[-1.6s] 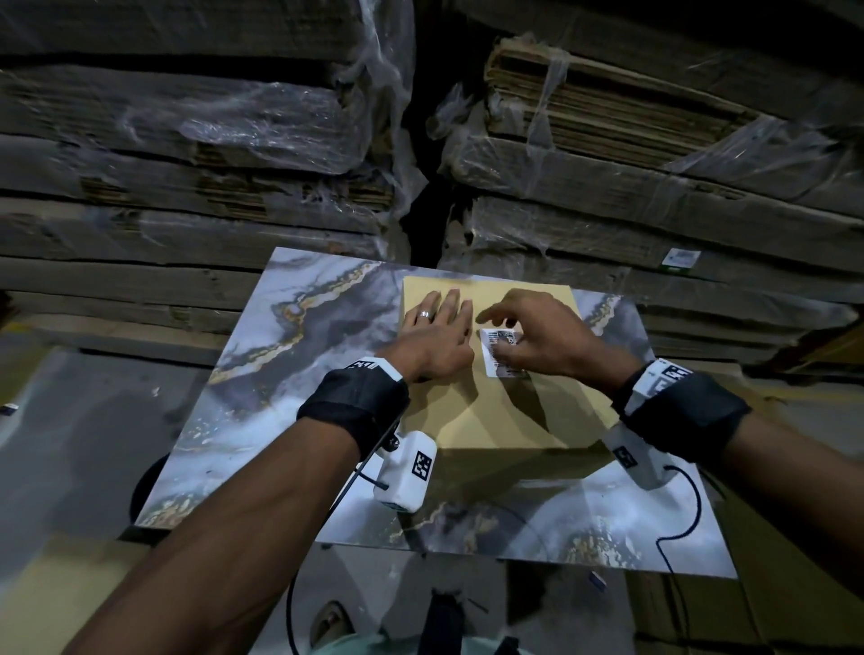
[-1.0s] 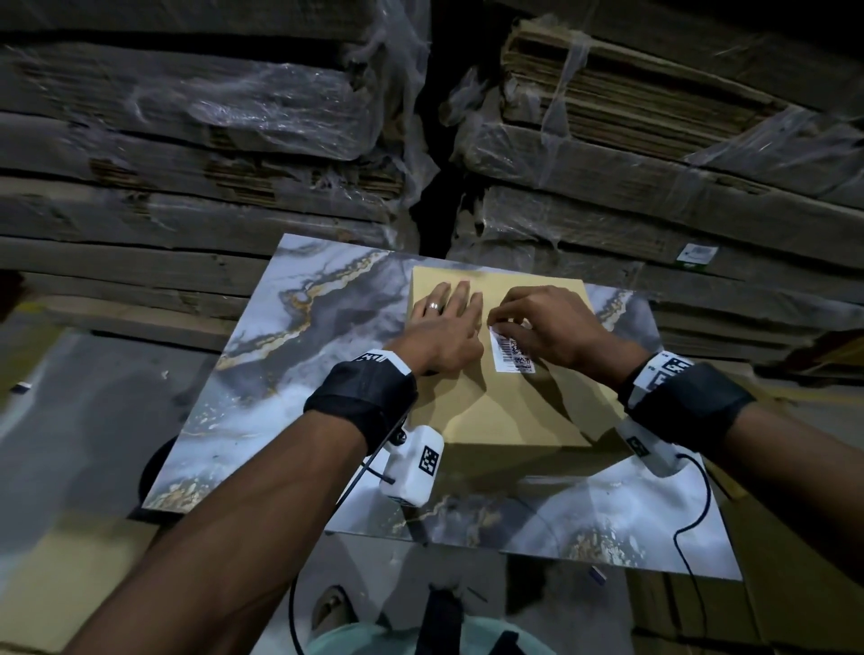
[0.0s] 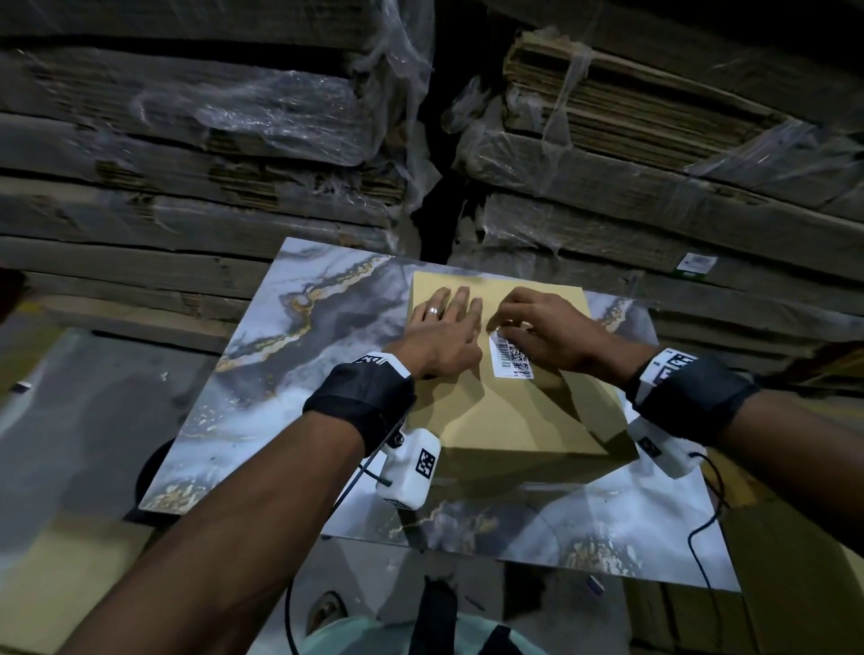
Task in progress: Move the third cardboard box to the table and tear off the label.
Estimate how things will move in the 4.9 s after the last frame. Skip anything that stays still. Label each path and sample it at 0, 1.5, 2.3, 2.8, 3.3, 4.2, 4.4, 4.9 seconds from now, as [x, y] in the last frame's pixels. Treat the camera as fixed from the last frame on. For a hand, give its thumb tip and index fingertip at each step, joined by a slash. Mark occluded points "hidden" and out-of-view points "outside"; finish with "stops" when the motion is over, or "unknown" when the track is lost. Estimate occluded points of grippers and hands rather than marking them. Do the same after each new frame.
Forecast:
right hand: [504, 333]/[489, 330] [505, 326]/[514, 330] [508, 330]/[512, 329] [514, 332]/[515, 327] [518, 333]/[516, 333] [527, 333]/[512, 313] [530, 341]/[528, 330] [528, 334]/[536, 340]

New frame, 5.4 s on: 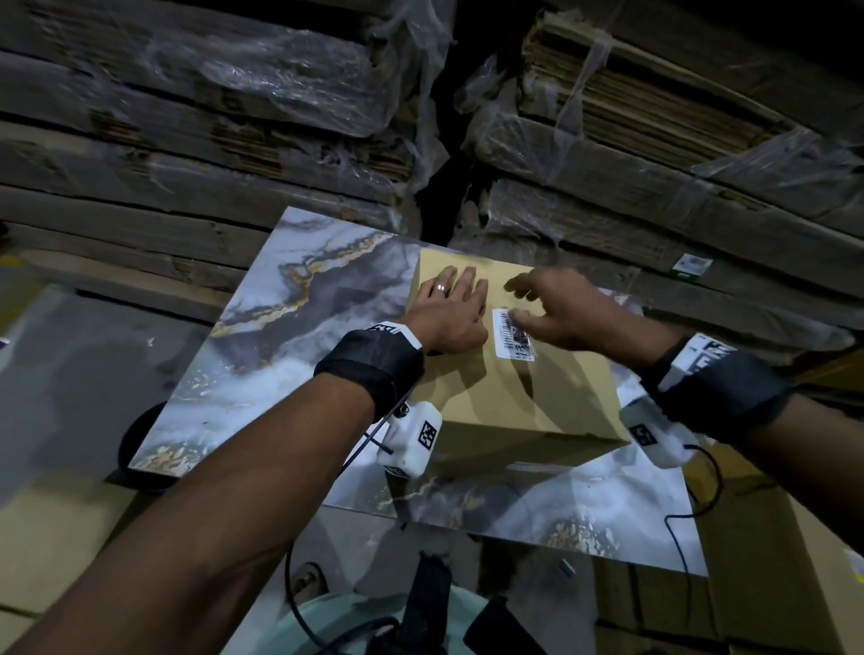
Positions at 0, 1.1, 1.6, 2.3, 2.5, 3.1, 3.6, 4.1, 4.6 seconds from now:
right hand: [514, 311]/[511, 296] [543, 321]/[523, 298] [501, 332]/[486, 329] [516, 335]/[508, 333] [519, 335]/[509, 321] [500, 344]/[517, 356] [492, 333]/[509, 350] [511, 335]/[523, 349] [524, 324]/[529, 315]

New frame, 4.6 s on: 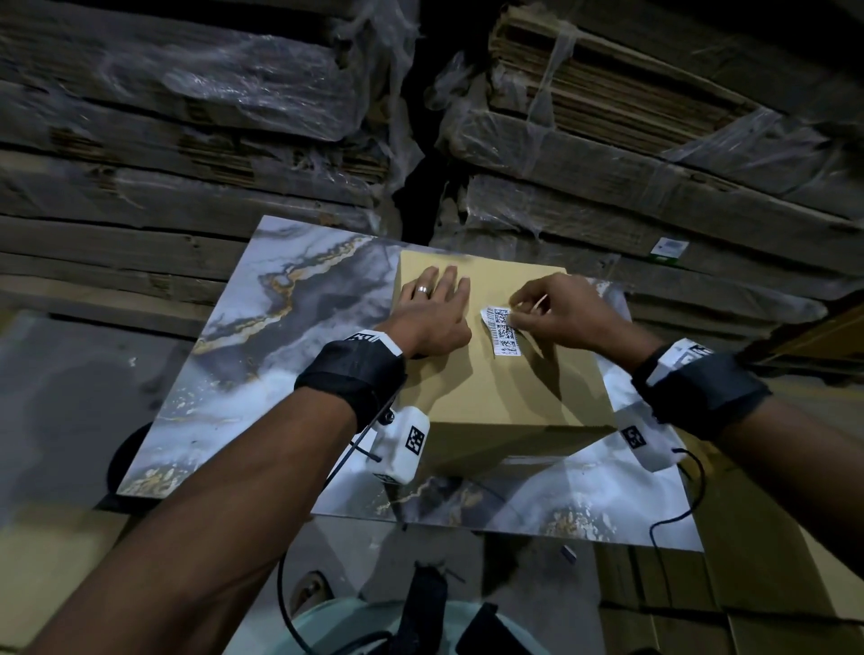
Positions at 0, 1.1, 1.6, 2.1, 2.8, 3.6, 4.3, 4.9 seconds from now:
right hand: [508, 319]/[513, 310] [513, 322]/[515, 313] [516, 321]/[517, 310] [526, 319]/[526, 324] [520, 334]/[521, 341] [508, 343]/[524, 356] [508, 335]/[511, 341] [512, 308]/[529, 345]

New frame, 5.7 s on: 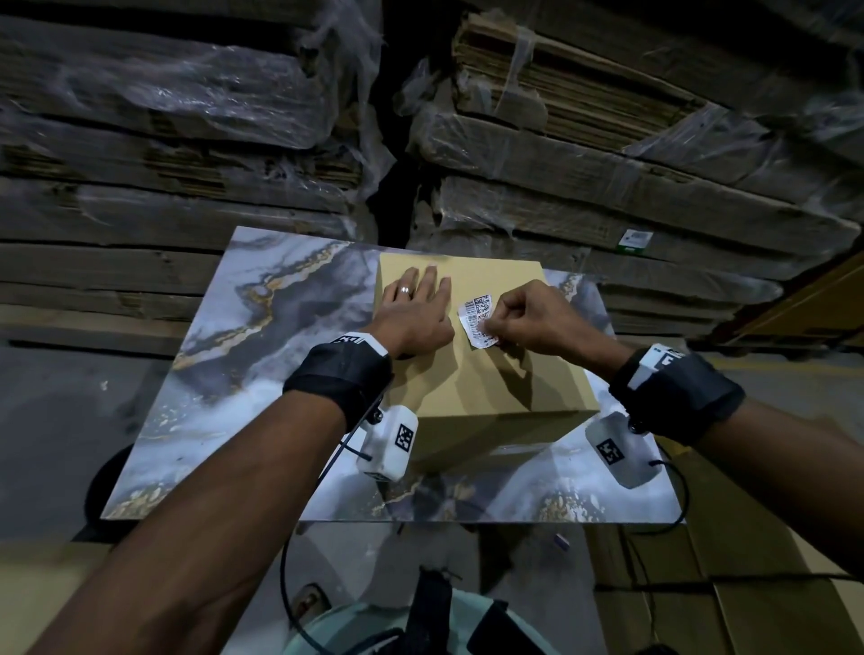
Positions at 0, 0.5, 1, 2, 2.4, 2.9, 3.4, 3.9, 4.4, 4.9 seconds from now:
white barcode label: [478, 321] [501, 301] [521, 284] [521, 291] [524, 290] [524, 288] [523, 287] [523, 286] [524, 287] [543, 292]
left hand: [441, 317]/[444, 275] [441, 314]/[445, 276] [475, 349]/[481, 314] [493, 355]/[479, 292] [498, 349]/[447, 259] [494, 328]/[439, 254] [501, 349]/[451, 256] [501, 333]/[450, 260] [494, 305]/[450, 259] [499, 304]/[451, 257]
right hand: [482, 326]/[496, 337] [527, 326]/[510, 321] [560, 314]/[524, 302] [562, 310]/[526, 307] [564, 309]/[527, 307] [568, 302]/[528, 305] [561, 311]/[527, 306] [560, 311]/[528, 305] [560, 311]/[529, 305] [578, 321]/[551, 306]

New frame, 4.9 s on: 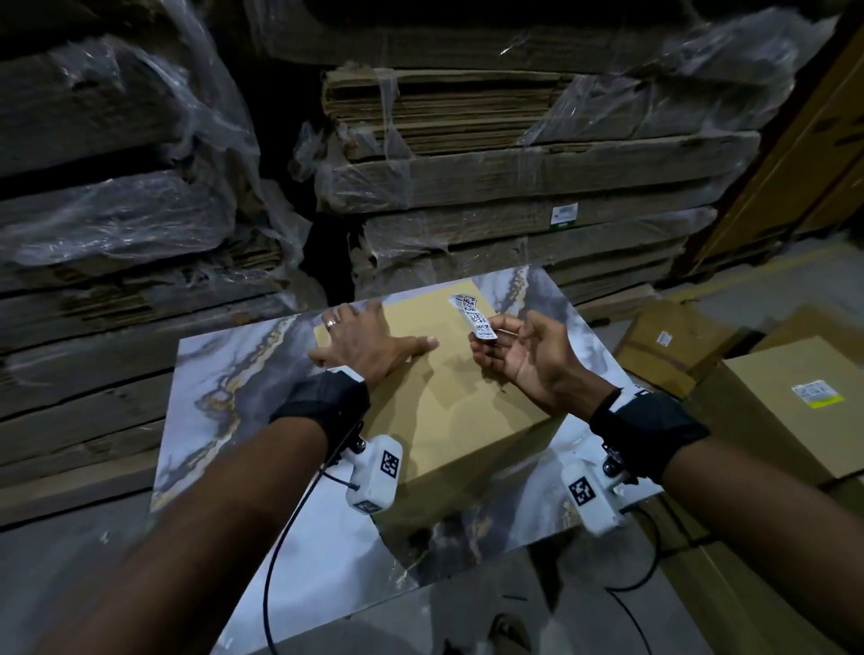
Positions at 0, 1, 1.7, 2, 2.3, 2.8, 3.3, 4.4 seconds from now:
tan cardboard box: [429, 402] [429, 402] [429, 402] [429, 402] [429, 402] [430, 413] [412, 454] outside
white barcode label: [473, 316] [469, 317] [474, 314] [470, 315] [457, 308] [476, 298] [426, 332] outside
left hand: [438, 339]/[381, 308] [425, 359]/[381, 314] [457, 355]/[362, 307] [428, 335]/[371, 314] [370, 341]/[361, 325] [381, 373]/[328, 350] [348, 425]/[295, 406] outside
right hand: [514, 333]/[485, 326] [510, 327]/[487, 328] [514, 320]/[488, 325] [512, 328]/[484, 328] [492, 322]/[468, 326] [471, 365]/[484, 321] [447, 402]/[442, 349] outside

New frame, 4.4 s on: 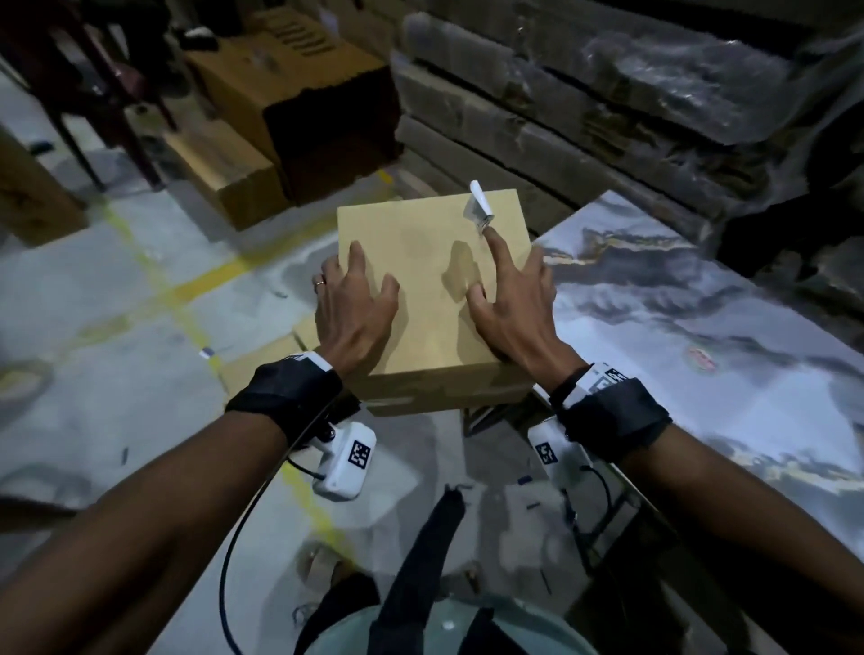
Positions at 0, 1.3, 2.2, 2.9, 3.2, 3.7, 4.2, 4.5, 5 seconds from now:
tan cardboard box: [435, 297] [146, 411] [157, 435] [188, 433] stops
white barcode label: [479, 205] [140, 346] [159, 390] [192, 389] [194, 391] [193, 389] [210, 392] [274, 379] [384, 334]
left hand: [390, 274]/[353, 245] [92, 414]/[53, 407] [127, 446]/[92, 442] [162, 445]/[135, 437] [166, 447]/[140, 438] [163, 444]/[140, 434] [183, 430]/[174, 428] [234, 392]/[234, 397] [336, 341]/[338, 331]
right hand: [477, 284]/[490, 229] [169, 392]/[165, 350] [173, 436]/[175, 397] [194, 431]/[204, 396] [193, 434]/[205, 397] [188, 434]/[204, 397] [217, 421]/[222, 404] [282, 392]/[280, 392] [387, 346]/[384, 348]

